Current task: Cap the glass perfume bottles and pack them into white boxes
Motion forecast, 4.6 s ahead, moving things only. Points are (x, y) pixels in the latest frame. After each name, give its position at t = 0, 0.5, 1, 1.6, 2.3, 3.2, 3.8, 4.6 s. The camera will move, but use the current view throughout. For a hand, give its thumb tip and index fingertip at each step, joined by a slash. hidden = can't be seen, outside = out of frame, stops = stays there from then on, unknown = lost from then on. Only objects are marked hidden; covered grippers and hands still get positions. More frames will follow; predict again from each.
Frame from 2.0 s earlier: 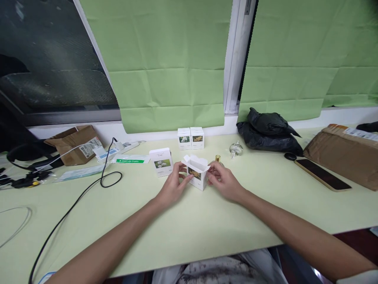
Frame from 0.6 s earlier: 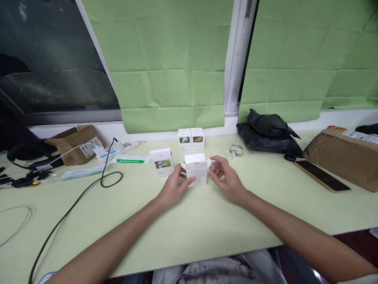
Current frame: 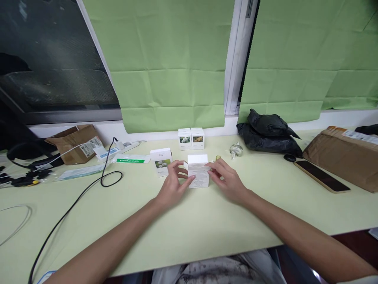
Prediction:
glass perfume bottle with gold cap: (217, 162) (217, 162) (217, 162) (219, 168) (225, 153) (202, 167) (203, 170) (200, 170)
left hand: (192, 177)/(183, 164) (191, 177)/(192, 171) (189, 176)/(192, 172) (188, 177)/(190, 172) (188, 175)/(190, 169) (192, 179)/(194, 170) (192, 180)/(199, 172) (192, 178)/(195, 168)
right hand: (212, 173)/(205, 167) (214, 174)/(205, 171) (221, 161)/(223, 153) (217, 165)/(219, 164) (229, 154)/(229, 151) (208, 172)/(211, 159) (208, 175)/(207, 169) (214, 168)/(209, 167)

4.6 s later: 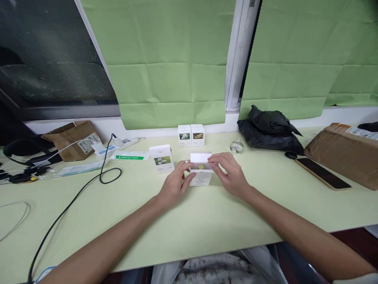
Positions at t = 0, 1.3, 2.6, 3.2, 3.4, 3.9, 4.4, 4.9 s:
left hand: (192, 175)/(194, 165) (189, 174)/(188, 166) (190, 174)/(193, 168) (190, 174)/(193, 170) (190, 174)/(193, 170) (191, 174)/(193, 167) (191, 173)/(192, 165) (191, 172)/(184, 164)
right hand: (214, 165)/(209, 165) (213, 170)/(206, 164) (211, 170)/(203, 168) (209, 172)/(201, 167) (210, 171)/(201, 167) (204, 175)/(198, 165) (208, 171)/(205, 166) (210, 170)/(206, 167)

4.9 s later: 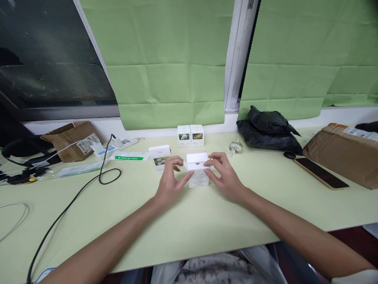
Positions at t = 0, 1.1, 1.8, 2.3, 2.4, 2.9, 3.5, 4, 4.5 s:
left hand: (191, 172)/(183, 164) (192, 174)/(188, 161) (192, 178)/(194, 166) (190, 172)/(195, 166) (190, 172)/(194, 168) (189, 173)/(193, 171) (189, 176)/(193, 174) (191, 174)/(196, 170) (186, 174)/(198, 167)
right hand: (209, 170)/(205, 167) (208, 171)/(206, 165) (210, 173)/(213, 164) (211, 166)/(211, 172) (212, 165)/(213, 172) (210, 168)/(206, 165) (210, 169)/(205, 170) (209, 172)/(205, 172) (208, 174)/(202, 158)

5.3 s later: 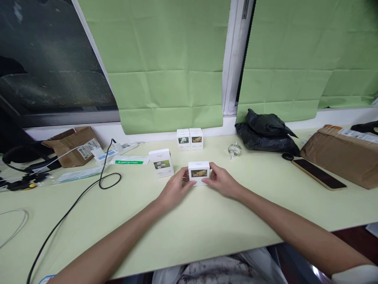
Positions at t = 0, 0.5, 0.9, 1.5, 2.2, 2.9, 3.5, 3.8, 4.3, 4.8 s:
white box with orange flower picture: (199, 174) (199, 166) (199, 161) (198, 159) stops
round clear glass perfume bottle: (234, 150) (234, 150) (234, 150) (234, 150) (234, 150) (234, 150) (234, 149) (235, 149) (236, 136) (202, 176)
left hand: (194, 180)/(194, 171) (189, 175)/(189, 169) (192, 178)/(192, 166) (192, 180)/(191, 166) (173, 161)/(151, 143) (177, 169)/(157, 148) (178, 168)/(159, 147) (173, 163)/(151, 146) (173, 163)/(150, 146) (201, 185)/(197, 167)
right hand: (205, 180)/(204, 171) (204, 172)/(202, 162) (204, 166)/(202, 160) (202, 162)/(202, 160) (213, 163)/(210, 156) (235, 143)/(232, 139) (240, 146)/(242, 140) (237, 150)/(237, 146) (240, 139)/(241, 133) (211, 175)/(207, 169)

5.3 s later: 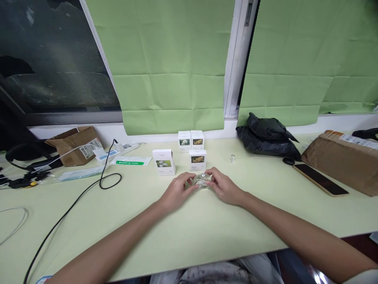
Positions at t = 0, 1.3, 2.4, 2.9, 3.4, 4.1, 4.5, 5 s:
small silver spray nozzle: (232, 160) (232, 161) (208, 173) stops
left hand: (198, 186)/(198, 178) (198, 186)/(197, 180) (198, 185)/(197, 185) (198, 184)/(195, 187) stops
right hand: (208, 182)/(205, 176) (234, 163)/(230, 162) (211, 171)/(209, 170) (212, 171)/(210, 170) (212, 172)/(211, 172) (211, 173)/(210, 173) stops

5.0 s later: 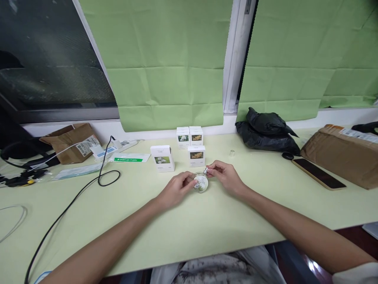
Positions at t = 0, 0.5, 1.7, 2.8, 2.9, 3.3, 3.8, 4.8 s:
small clear bottle cap: (232, 153) (232, 153) (232, 153) (232, 153) (232, 153) (232, 153) (229, 154) (223, 157)
right hand: (208, 170)/(208, 171) (208, 170)/(209, 172) (207, 171)/(209, 173) (208, 169)/(205, 168) (207, 170)/(205, 168) (205, 170)/(206, 171) (219, 157)/(218, 155) (223, 156)/(225, 154)

